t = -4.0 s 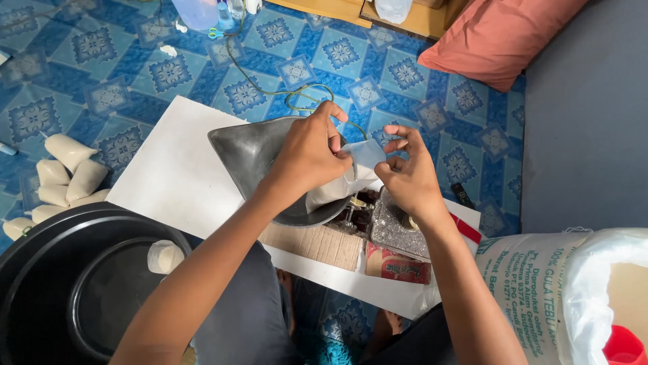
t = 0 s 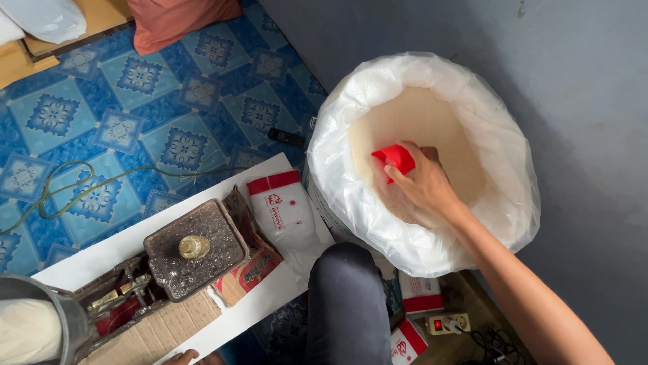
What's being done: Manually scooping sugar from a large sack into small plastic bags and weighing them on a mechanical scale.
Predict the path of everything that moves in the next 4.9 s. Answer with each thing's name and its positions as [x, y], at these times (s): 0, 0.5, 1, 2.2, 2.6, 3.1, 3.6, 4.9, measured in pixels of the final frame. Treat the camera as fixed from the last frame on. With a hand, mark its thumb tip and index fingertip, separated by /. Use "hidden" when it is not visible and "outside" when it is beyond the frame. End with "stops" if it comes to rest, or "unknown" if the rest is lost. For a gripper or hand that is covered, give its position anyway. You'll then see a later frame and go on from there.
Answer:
red plastic cup: [395, 161] [410, 147] [426, 141] [72, 258] outside outside outside outside
right hand: [386, 168]/[400, 143] [412, 155]/[433, 125] [425, 150]/[424, 134] [161, 219]/[155, 188] outside outside outside outside

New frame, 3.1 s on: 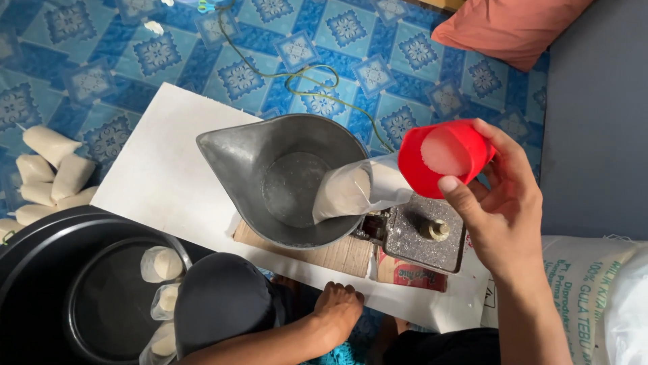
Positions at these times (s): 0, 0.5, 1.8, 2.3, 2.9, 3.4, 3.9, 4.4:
red plastic cup: [443, 158] [436, 154] [431, 153] [435, 150] stops
right hand: [447, 180]/[477, 125] [418, 190]/[459, 128] [407, 194]/[452, 131] [408, 193]/[457, 130] [407, 192]/[456, 132] [408, 192]/[457, 132] stops

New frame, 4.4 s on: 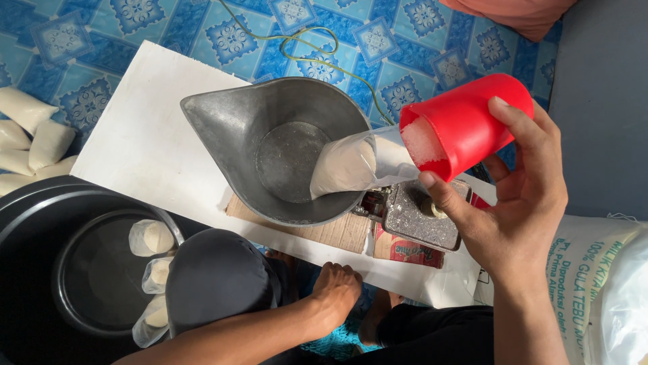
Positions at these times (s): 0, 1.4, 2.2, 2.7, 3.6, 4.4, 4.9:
red plastic cup: [465, 126] [468, 127] [454, 133] [450, 131] [443, 132] [443, 132] [450, 132]
right hand: [425, 176]/[494, 107] [429, 176]/[498, 107] [417, 181]/[478, 115] [417, 179]/[477, 112] [410, 181]/[467, 117] [433, 168]/[487, 103] [439, 173]/[501, 102]

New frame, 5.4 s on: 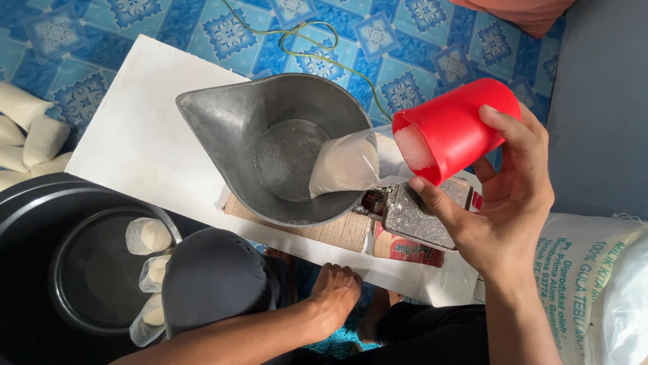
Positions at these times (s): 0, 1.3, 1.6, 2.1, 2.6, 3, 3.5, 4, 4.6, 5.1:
right hand: [416, 183]/[482, 116] [413, 179]/[480, 112] [427, 181]/[497, 109] [412, 183]/[481, 117] [430, 176]/[503, 105] [424, 186]/[495, 111] [408, 187]/[471, 117] [406, 186]/[471, 118] [434, 183]/[509, 106] [420, 191]/[491, 116]

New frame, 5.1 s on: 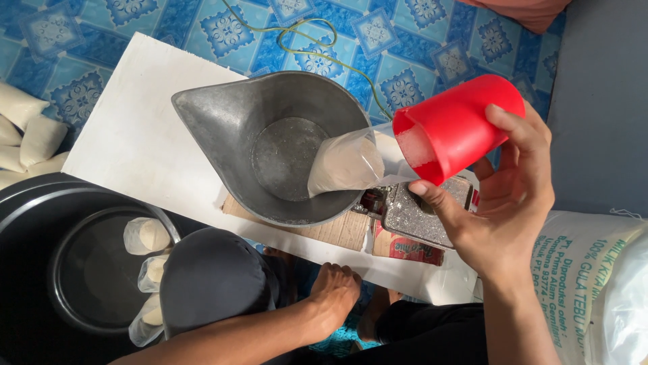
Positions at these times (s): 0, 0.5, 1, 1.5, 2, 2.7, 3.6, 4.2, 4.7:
red plastic cup: [457, 128] [450, 124] [452, 126] [452, 126] [449, 126] [449, 126] [466, 127] [458, 127] [490, 118]
right hand: [418, 190]/[491, 114] [405, 188]/[477, 115] [427, 184]/[502, 103] [422, 188]/[495, 108] [407, 191]/[475, 117] [406, 191]/[473, 119] [439, 189]/[521, 105] [460, 175]/[515, 98] [525, 152]/[503, 93]

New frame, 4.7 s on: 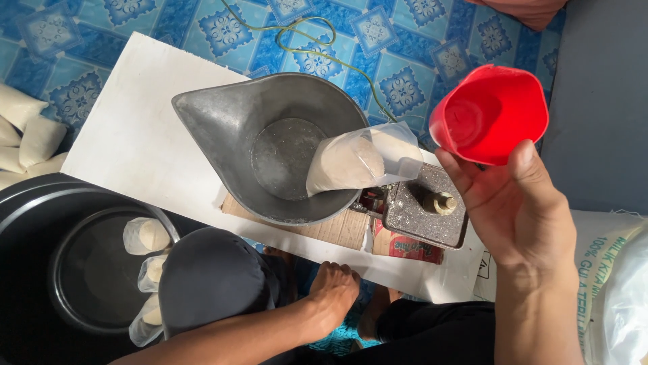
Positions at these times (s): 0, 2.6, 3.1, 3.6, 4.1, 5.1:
red plastic cup: [489, 116] outside outside [474, 146] [428, 128] [380, 138]
clear plastic bag of sugar: [360, 158] [360, 158] [360, 158] [360, 158] [360, 158] [352, 170]
left hand: [332, 303]/[344, 283] [314, 280]/[312, 259] [351, 295]/[350, 275] [379, 307]/[383, 291] [350, 200]/[329, 167] [370, 186]/[337, 134]
right hand: [524, 150]/[502, 91] outside outside [450, 191]/[496, 105] [409, 179]/[436, 96] [378, 179]/[374, 108]

